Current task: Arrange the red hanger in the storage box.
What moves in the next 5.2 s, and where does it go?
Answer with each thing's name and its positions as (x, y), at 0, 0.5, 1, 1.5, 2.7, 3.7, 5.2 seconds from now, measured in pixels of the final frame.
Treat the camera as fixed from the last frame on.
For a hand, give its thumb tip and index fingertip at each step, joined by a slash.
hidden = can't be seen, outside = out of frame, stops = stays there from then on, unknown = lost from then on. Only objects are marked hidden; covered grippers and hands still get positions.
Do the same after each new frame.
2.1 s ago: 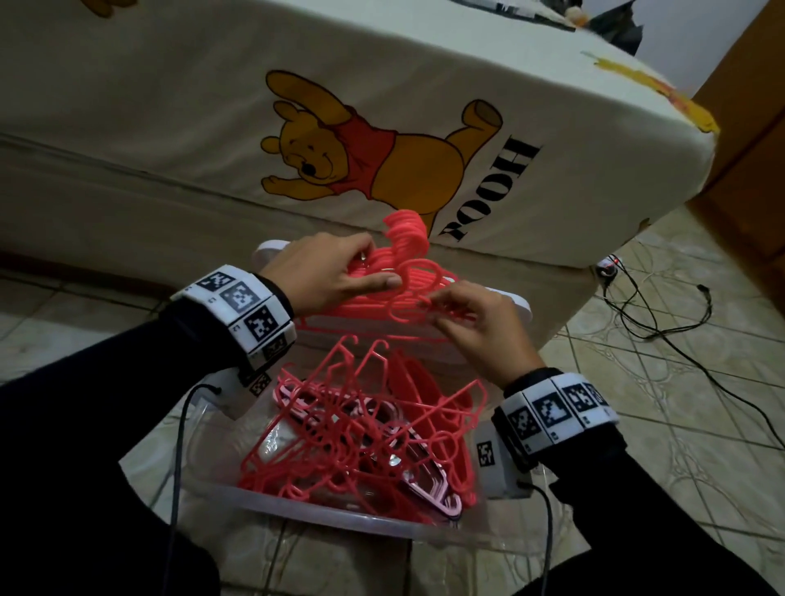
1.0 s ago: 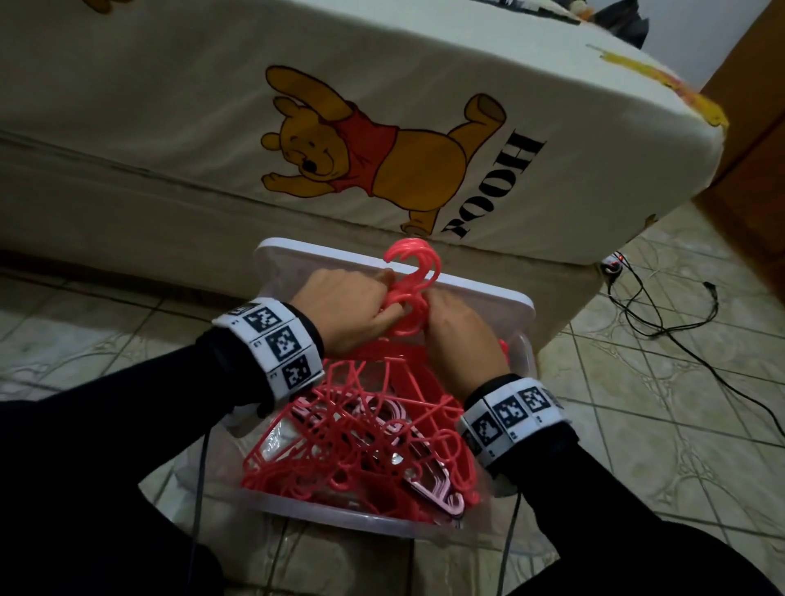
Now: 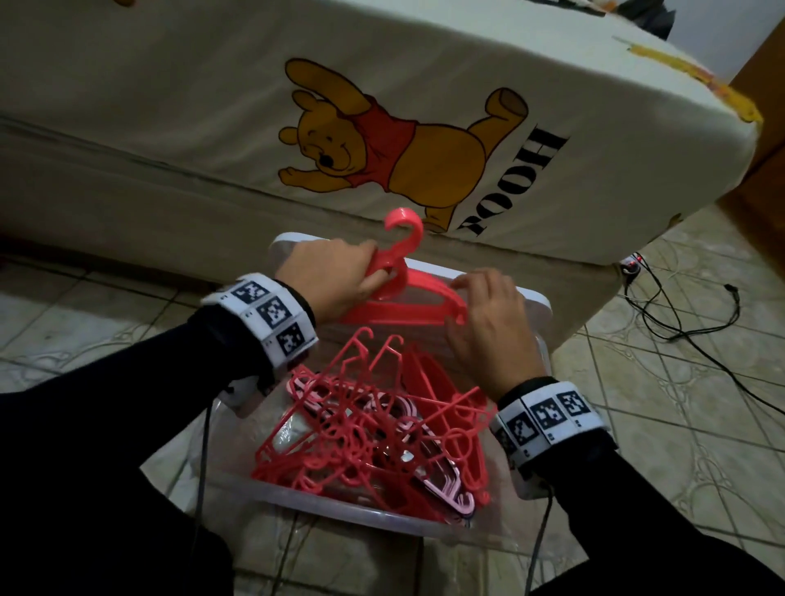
stack of red hangers: (388, 289) (384, 278) (397, 269) (392, 232) (424, 264) (412, 271) (391, 225)
red hanger: hidden (354, 373) (363, 361) (409, 338) (426, 291) hidden hidden
red hanger: hidden hidden hidden hidden hidden (341, 421) (411, 337)
left hand: (393, 266)/(363, 264) (392, 259)/(364, 258) (401, 256)/(379, 241) (395, 207)/(375, 202) (433, 260)/(401, 268) (417, 262)/(397, 241) (396, 220)/(373, 201)
right hand: (452, 313)/(454, 290) (355, 408)/(348, 400) (369, 379)/(366, 371) (424, 377)/(425, 369) (412, 284)/(411, 287) (353, 433)/(342, 424) (432, 344)/(426, 338)

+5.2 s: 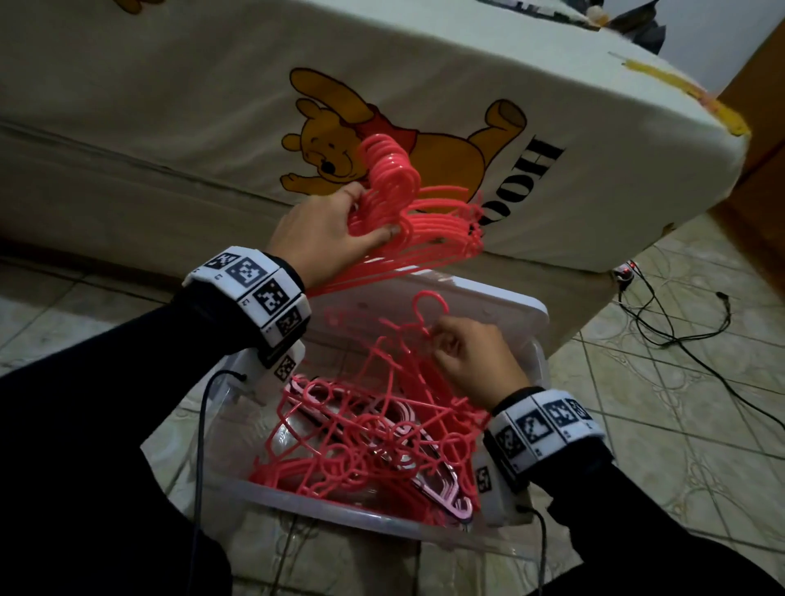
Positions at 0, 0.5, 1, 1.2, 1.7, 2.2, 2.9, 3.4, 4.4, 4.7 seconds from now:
stack of red hangers: (392, 231) (397, 239) (425, 279) (426, 282) (414, 291) (413, 291) (406, 257) (394, 229) (423, 264) (422, 267)
red hanger: (411, 342) (386, 363) (419, 304) (424, 303) hidden hidden hidden hidden hidden hidden
red hanger: hidden hidden hidden hidden hidden (353, 418) (389, 381) (443, 287) (433, 287) (429, 292)
left hand: (398, 227)/(375, 208) (399, 233)/(374, 216) (438, 277)/(413, 277) (439, 283)/(414, 283) (426, 283)/(395, 277) (423, 278)/(400, 270) (418, 238)/(391, 239) (406, 200)/(382, 219) (437, 272)/(413, 246) (431, 272)/(407, 252)
right hand: (432, 348)/(426, 342) (399, 345)/(394, 344) (413, 299)/(416, 302) (421, 297)/(420, 300) (411, 332)/(410, 333) (365, 418)/(358, 408) (397, 395)/(390, 377) (465, 314)/(470, 306) (427, 308)/(434, 317) (420, 315)/(426, 333)

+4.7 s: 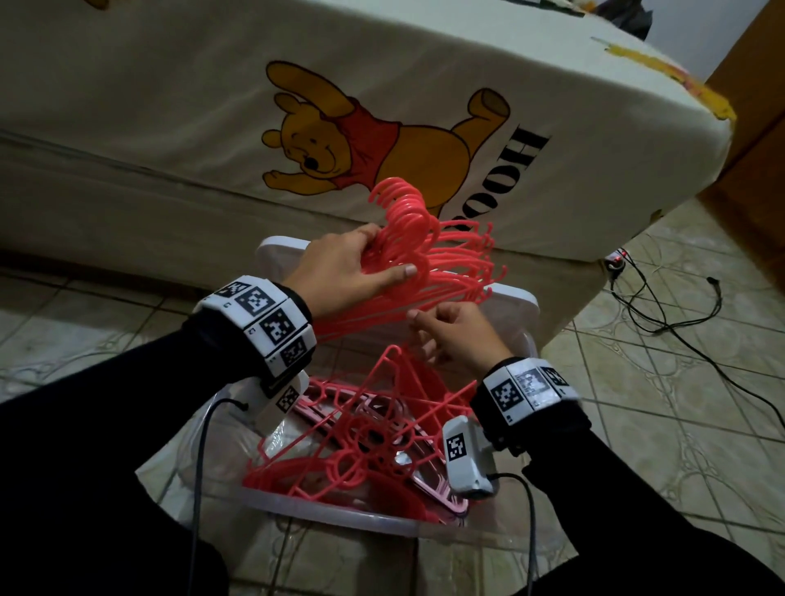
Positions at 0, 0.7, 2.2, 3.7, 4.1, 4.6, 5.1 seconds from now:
stack of red hangers: (407, 263) (407, 274) (396, 246) (403, 264) (402, 259) (389, 235) (382, 227)
red hanger: (362, 399) (368, 400) (406, 271) hidden hidden hidden hidden
red hanger: hidden (448, 404) hidden (449, 405) (453, 384) (418, 367) (410, 324)
left hand: (416, 268)/(393, 248) (421, 289)/(396, 259) (413, 255)/(393, 242) (411, 275)/(396, 253) (410, 271)/(395, 252) (399, 244)/(384, 220) (393, 232)/(376, 211)
right hand: (408, 311)/(415, 329) (381, 412)/(375, 406) (392, 284)/(395, 292) (424, 406)/(417, 396) (430, 392)/(427, 384) (444, 346)/(442, 343) (442, 335)/(436, 329)

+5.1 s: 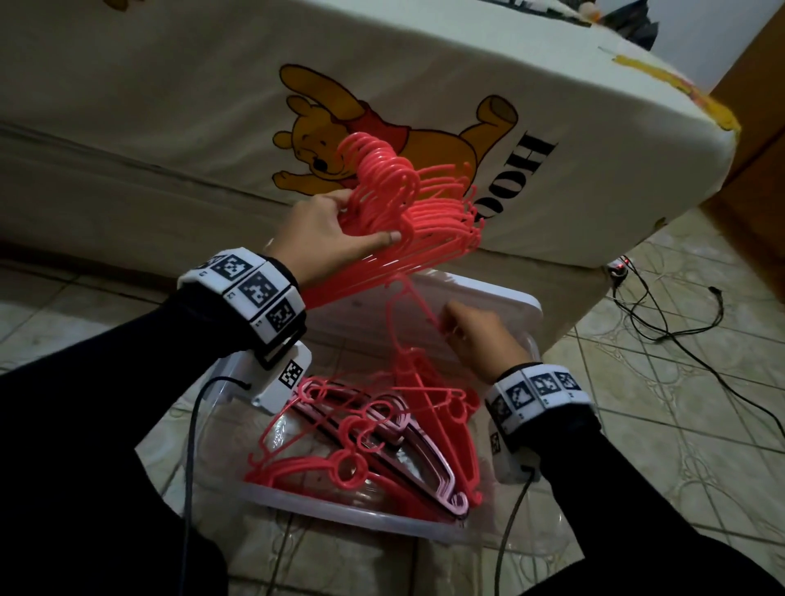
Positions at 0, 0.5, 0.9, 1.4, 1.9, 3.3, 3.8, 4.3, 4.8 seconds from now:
stack of red hangers: (390, 229) (389, 230) (409, 252) (412, 281) (418, 307) (416, 328) (406, 308) (397, 287) (414, 288)
red hanger: (415, 326) (439, 261) (425, 279) hidden hidden hidden hidden hidden hidden
left hand: (402, 233)/(385, 213) (407, 235)/(384, 214) (422, 262)/(404, 236) (425, 300)/(417, 275) (436, 310)/(421, 297) (395, 324)/(401, 314) (368, 297)/(367, 290) (361, 278)/(352, 266) (375, 279)/(370, 271)
right hand: (446, 337)/(441, 330) (452, 282)/(461, 277) (426, 297)/(434, 301) (445, 297)/(464, 239) (450, 302)/(446, 288) (438, 318)/(427, 311) (440, 325)/(446, 281) (407, 391)/(404, 381) (393, 407)/(391, 377)

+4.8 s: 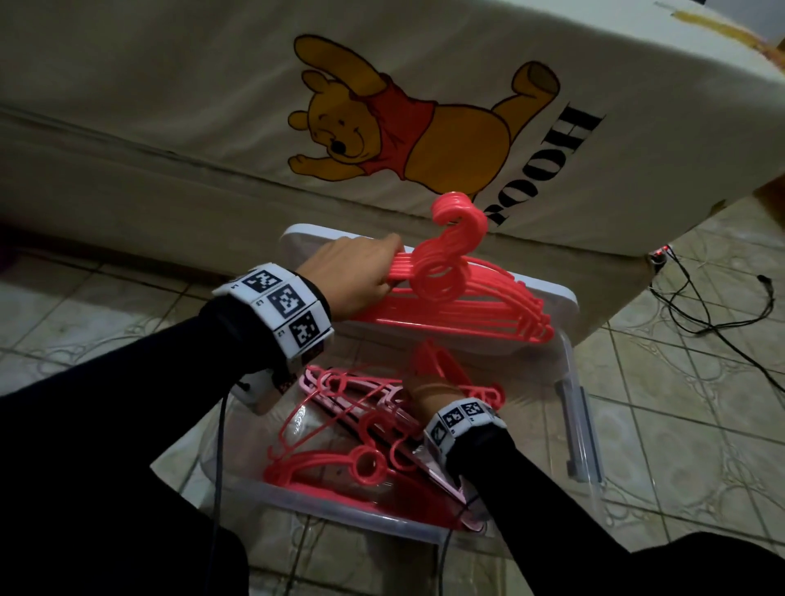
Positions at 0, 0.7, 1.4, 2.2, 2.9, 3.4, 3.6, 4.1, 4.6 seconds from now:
stack of red hangers: (439, 280) (431, 222) (424, 242) (438, 260) (434, 256) (439, 246) (439, 247) (443, 239) (440, 221)
red hanger: (429, 396) (445, 374) (494, 271) (469, 286) hidden hidden hidden hidden hidden
red hanger: (321, 412) (321, 412) (321, 412) (321, 412) (321, 412) (309, 410) (312, 401) (320, 375) (393, 341)
left hand: (397, 270)/(392, 261) (436, 253)/(384, 220) (432, 263)/(377, 248) (409, 277)/(400, 253) (383, 263)/(392, 238) (384, 255)/(397, 230) (384, 256)/(398, 231) (391, 249)/(401, 226) (391, 235)/(399, 211)
right hand: (414, 403)/(412, 371) (434, 383)/(437, 374) (470, 276)/(493, 274) (443, 297)/(452, 302) (366, 392)/(366, 376) (312, 381)/(314, 378) unknown

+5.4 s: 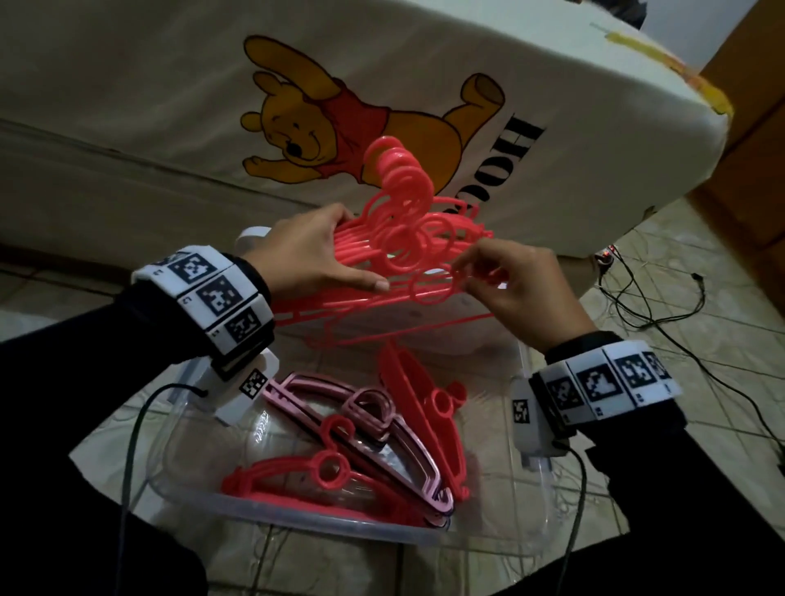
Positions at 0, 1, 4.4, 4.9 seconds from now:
stack of red hangers: (395, 243) (401, 306) (298, 386) hidden
left hand: (396, 287)/(366, 232) (367, 313)/(357, 301) unknown
right hand: (462, 280)/(454, 270) (439, 304)/(430, 275) (319, 375)/(316, 352) unknown

